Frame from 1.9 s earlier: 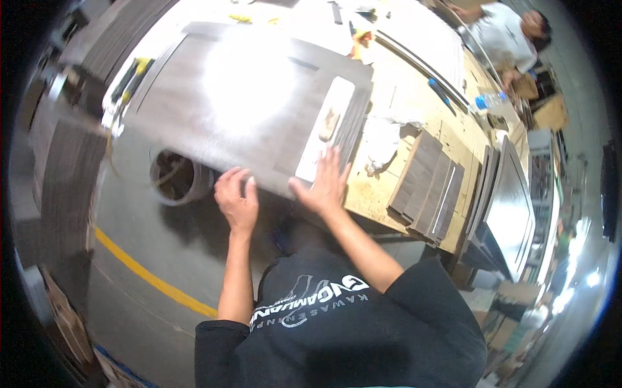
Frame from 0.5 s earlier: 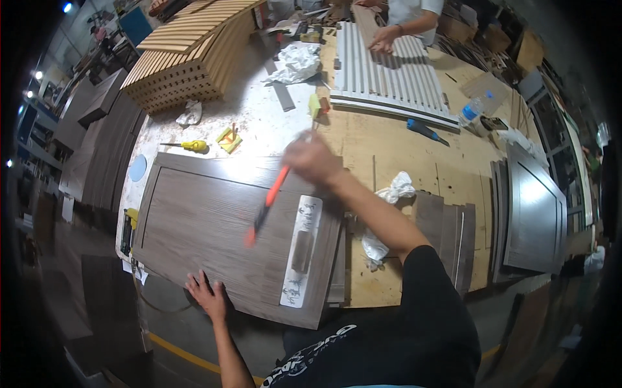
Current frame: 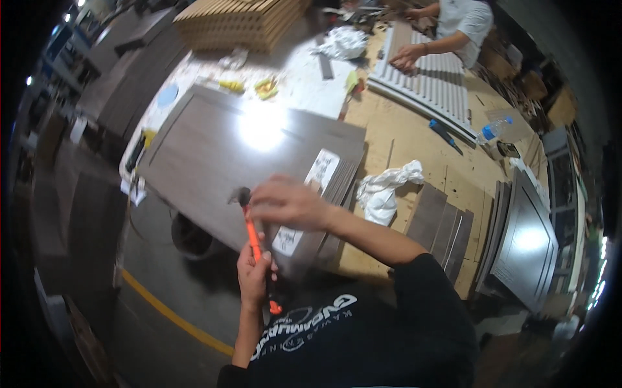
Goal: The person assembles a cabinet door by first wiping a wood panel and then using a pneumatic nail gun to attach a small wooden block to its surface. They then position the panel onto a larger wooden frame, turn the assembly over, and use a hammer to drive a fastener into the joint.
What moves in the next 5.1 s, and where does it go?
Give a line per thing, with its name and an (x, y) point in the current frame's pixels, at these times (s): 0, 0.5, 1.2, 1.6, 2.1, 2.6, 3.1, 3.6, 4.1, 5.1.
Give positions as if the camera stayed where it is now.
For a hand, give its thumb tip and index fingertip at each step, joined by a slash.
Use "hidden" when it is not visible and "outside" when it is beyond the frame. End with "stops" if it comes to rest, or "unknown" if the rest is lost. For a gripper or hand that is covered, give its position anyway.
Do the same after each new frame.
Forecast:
claw hammer with orange and black handle: (256, 244) (258, 311) (285, 278) (291, 274) (292, 274) (285, 275) (291, 273) (291, 273) (291, 274) (260, 277)
left hand: (268, 256)/(264, 239) (250, 301)/(265, 304) (274, 262)/(283, 264) (279, 260)/(288, 263) (279, 261)/(290, 264) (274, 263)/(284, 265) (280, 260)/(290, 265) (280, 261)/(291, 266) (280, 262)/(292, 267) (262, 266)/(255, 265)
right hand: (270, 214)/(258, 213) (272, 237)/(262, 220) (271, 230)/(256, 221) unknown

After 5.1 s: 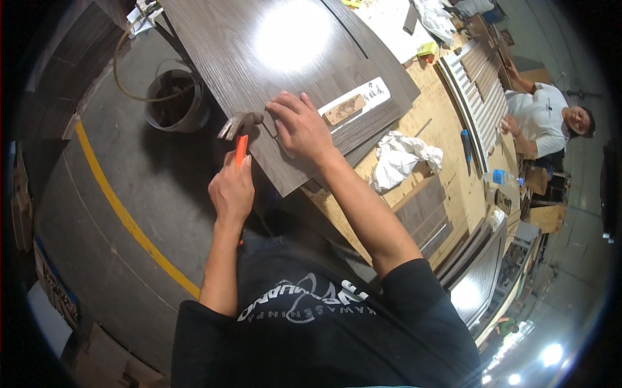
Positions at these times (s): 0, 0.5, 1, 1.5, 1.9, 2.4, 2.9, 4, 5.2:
claw hammer with orange and black handle: (239, 170) (238, 173) (240, 173) (229, 190) (274, 186) (288, 164) (239, 50) stops
long gray-brown wood strip: (328, 86) (328, 86) (328, 86) (328, 86) (328, 86) (328, 86) (328, 86) (312, 84) (135, 132)
left hand: (247, 157)/(238, 153) (247, 159)/(239, 159) (249, 160)/(241, 160) (234, 178)/(234, 184) (281, 180)/(277, 153) (285, 169)/(287, 145) (281, 112)/(275, 81) (253, 101)/(260, 92) (191, 224)/(193, 225)

